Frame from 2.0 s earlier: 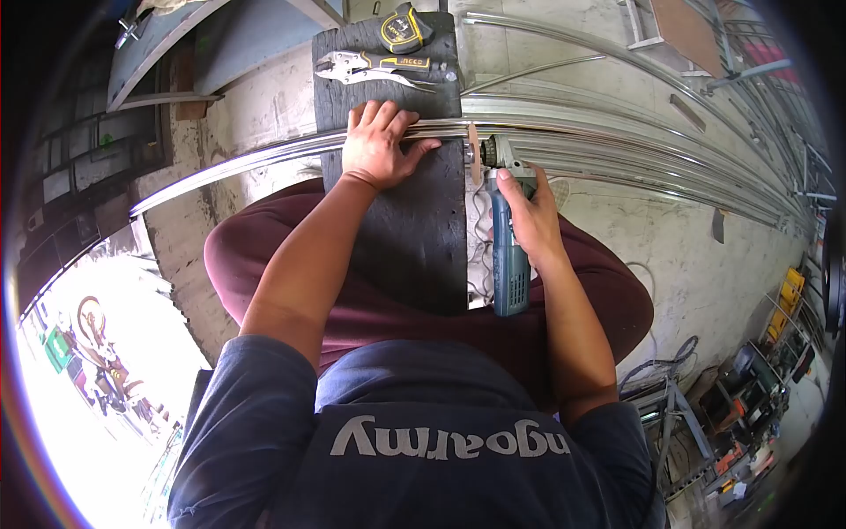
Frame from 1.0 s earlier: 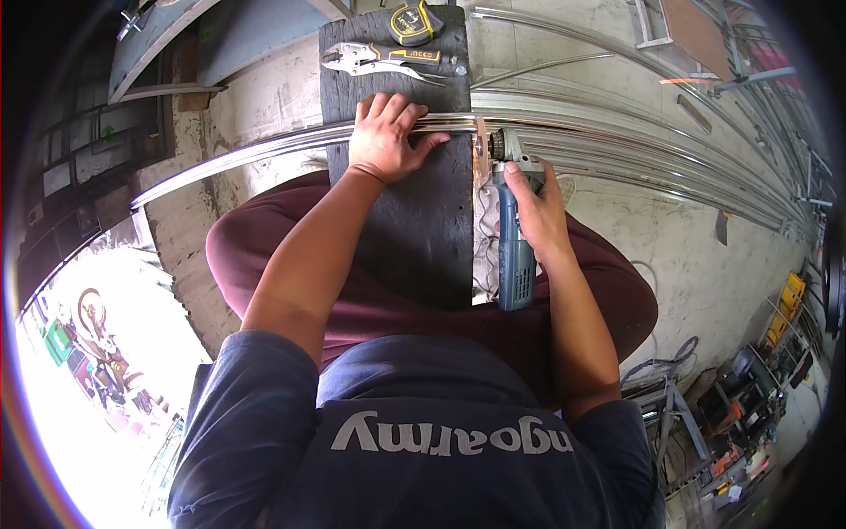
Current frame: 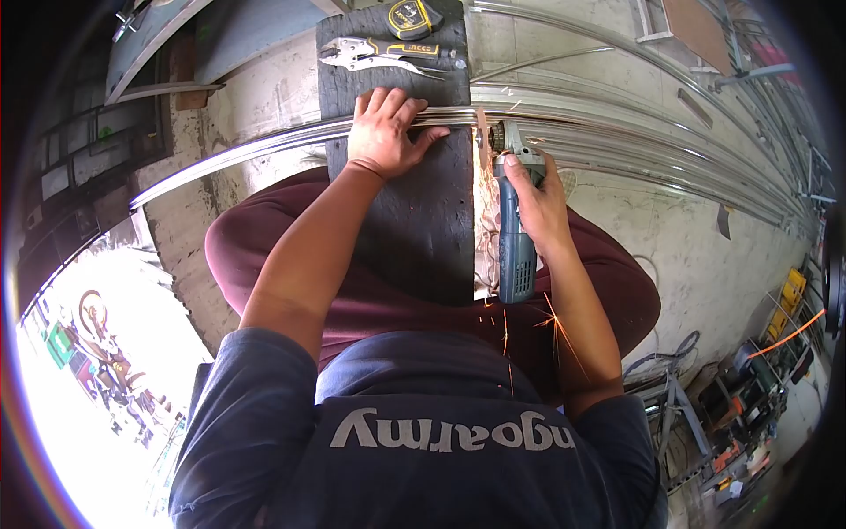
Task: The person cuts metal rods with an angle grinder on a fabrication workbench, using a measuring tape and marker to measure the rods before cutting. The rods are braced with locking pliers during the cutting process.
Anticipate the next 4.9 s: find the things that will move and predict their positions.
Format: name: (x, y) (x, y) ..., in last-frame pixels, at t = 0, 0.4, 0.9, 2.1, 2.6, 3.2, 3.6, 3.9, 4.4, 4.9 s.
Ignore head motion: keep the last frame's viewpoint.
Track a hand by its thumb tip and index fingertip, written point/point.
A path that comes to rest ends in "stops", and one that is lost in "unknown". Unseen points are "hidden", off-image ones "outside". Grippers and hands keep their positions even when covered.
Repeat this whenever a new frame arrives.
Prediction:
short shiny metal rod: (307, 130) (314, 128) (315, 126) (317, 123) stops
short shiny metal rod: (307, 139) (313, 137) (315, 135) (317, 132) stops

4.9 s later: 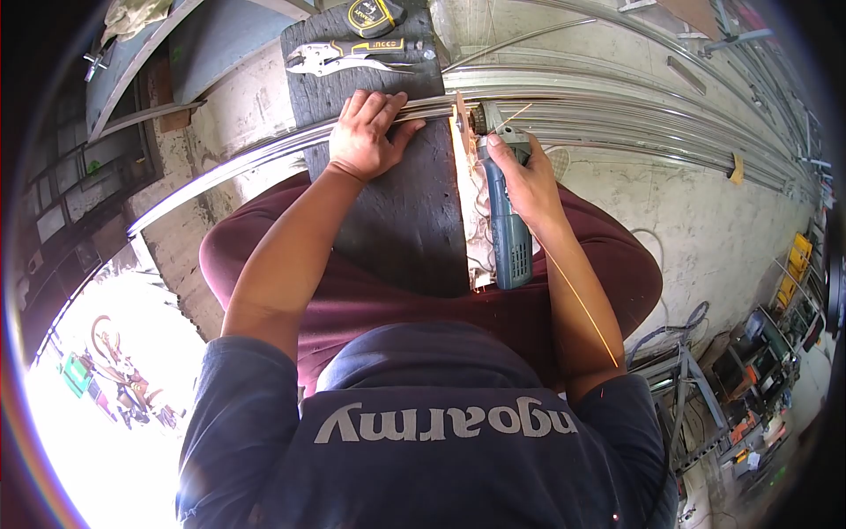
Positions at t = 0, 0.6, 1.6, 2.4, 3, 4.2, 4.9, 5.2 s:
blue angle grinder: (508, 197) (508, 196) (508, 194) (506, 197) (542, 188) (493, 178) (547, 169) (567, 169)
short shiny metal rod: (296, 132) (293, 132) (295, 132) (288, 135) (279, 143) (269, 149) (275, 134) hidden
short shiny metal rod: (296, 143) (293, 143) (295, 143) (288, 146) (281, 153) (275, 180) (274, 165) (274, 165)
left hand: (418, 124)/(405, 96) (418, 124)/(405, 96) (419, 125)/(405, 96) (419, 126)/(406, 96) (405, 126)/(378, 89) (405, 129)/(359, 81) (260, 132)/(245, 143) unknown
right hand: (490, 139)/(495, 147) (490, 139)/(498, 142) (490, 135)/(499, 139) (487, 135)/(497, 145) (521, 163)/(541, 123) (472, 166)/(528, 105) (540, 143)/(569, 125) (571, 124)/(578, 118)

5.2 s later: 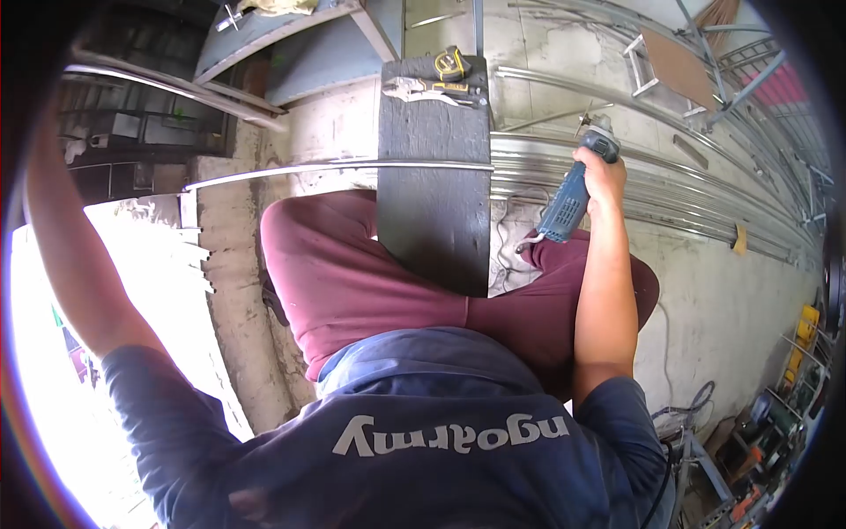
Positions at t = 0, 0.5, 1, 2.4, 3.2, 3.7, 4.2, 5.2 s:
blue angle grinder: (574, 188) (660, 228) (642, 210) (547, 198) (592, 185) (573, 177) (545, 185) (430, 208)
short shiny metal rod: (145, 82) (357, 102) (480, 94) (409, 105) (407, 139) (228, 334) (183, 314) (181, 269)
right hand: (575, 151)/(581, 150) (670, 197)/(679, 193) (657, 182)/(645, 180) (532, 188)/(573, 157) (601, 149)/(588, 155) (579, 138)/(567, 145) (545, 152)/(540, 166) (437, 225)/(440, 202)

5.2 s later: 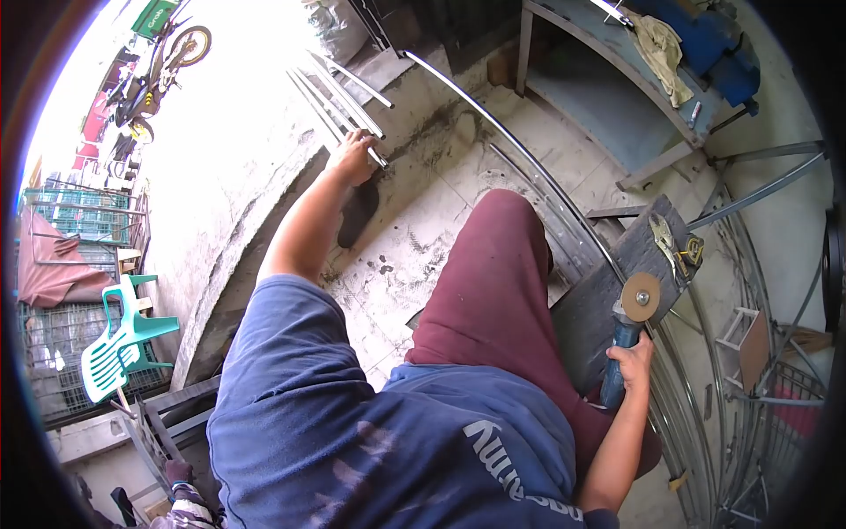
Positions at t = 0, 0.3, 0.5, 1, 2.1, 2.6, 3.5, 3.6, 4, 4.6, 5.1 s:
long shiny metal rod: hidden hidden hidden hidden hidden hidden (686, 369) (686, 376) (710, 416) (705, 422) (722, 447)
left hand: (368, 166)/(376, 145) (389, 176)/(379, 155) (384, 164)/(381, 155) (423, 173)/(420, 160) (692, 330)/(704, 336) (658, 310)/(664, 312) (672, 317)/(674, 316) (671, 317)/(673, 316) (666, 317)/(669, 315) (706, 381)/(687, 369) (715, 412)/(698, 399)
right hand: (613, 349)/(624, 335) (605, 350)/(618, 343) (606, 349)/(618, 343) (600, 344)/(622, 329) (667, 418)/(665, 418) (660, 398)/(658, 398) (655, 308)/(644, 302) (659, 314)/(652, 304) (685, 364)/(683, 356) (696, 383)/(693, 364) (610, 352)/(621, 337)

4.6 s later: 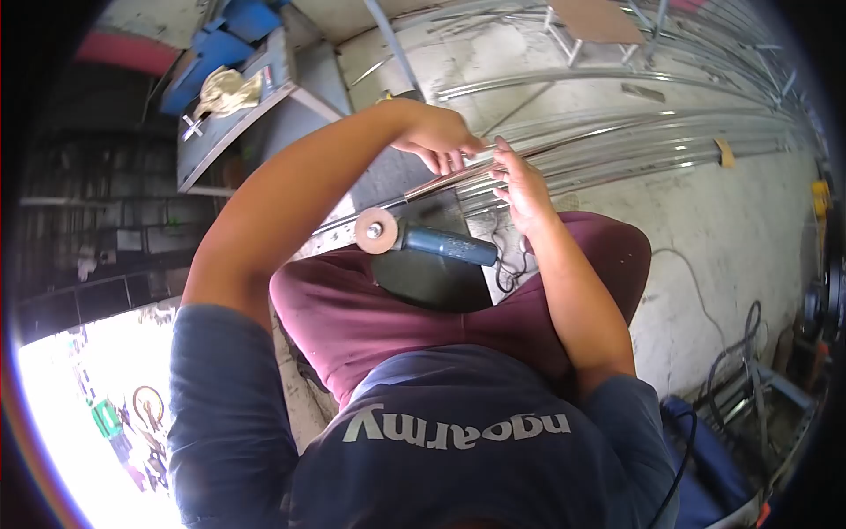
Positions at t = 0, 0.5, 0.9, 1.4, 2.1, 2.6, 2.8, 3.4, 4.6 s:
blue angle grinder: (427, 242) (416, 236) (405, 243) (426, 244) (446, 242) (454, 228) stops
long shiny metal rod: (575, 138) (600, 124) (611, 105) (616, 86) (608, 91) (607, 95) (607, 92) (605, 93) (600, 96)
left hand: (483, 142)/(469, 164) (504, 145)/(484, 169) (508, 131)/(479, 136) (543, 89)/(521, 119) (551, 88)/(530, 126) (543, 99)/(527, 129) (543, 98)/(527, 129) (544, 95)/(525, 128) (529, 130)/(508, 107)
right hand: (497, 151)/(491, 142) (436, 248)/(430, 227) (411, 265)/(415, 235) (419, 247)/(407, 202) (421, 270)/(427, 183) (430, 243)/(441, 168) (430, 240)/(440, 168) stops

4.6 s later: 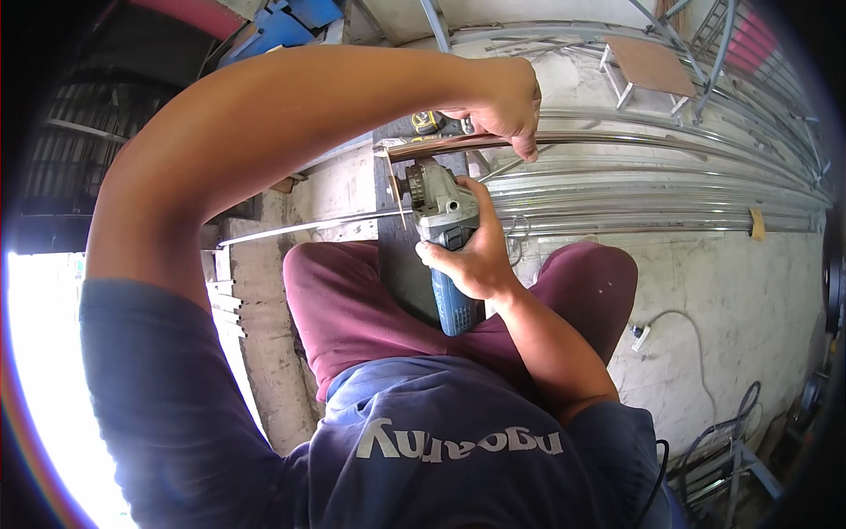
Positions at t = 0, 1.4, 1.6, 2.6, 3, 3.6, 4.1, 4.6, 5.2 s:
blue angle grinder: (447, 242) (415, 256) stops
long shiny metal rod: (615, 139) (354, 325) (333, 332) (453, 277) (343, 309) (319, 305) (343, 306) (339, 287) (318, 273)
left hand: (535, 163)/(522, 138) (277, 327)/(258, 340) (259, 325)/(244, 339) (225, 311)/(218, 316) (292, 313)/(286, 310) (257, 314)/(254, 298) (292, 290)/(283, 272) (291, 275)/(280, 252) (281, 272)/(275, 251)
right hand: (424, 246)/(450, 182) (434, 269)/(431, 244) (442, 271)/(441, 245) (523, 226)/(541, 238) (374, 318)/(371, 299) (412, 314)/(403, 300) (391, 263)/(391, 240) (337, 104)/(344, 85) (329, 73)/(329, 64)

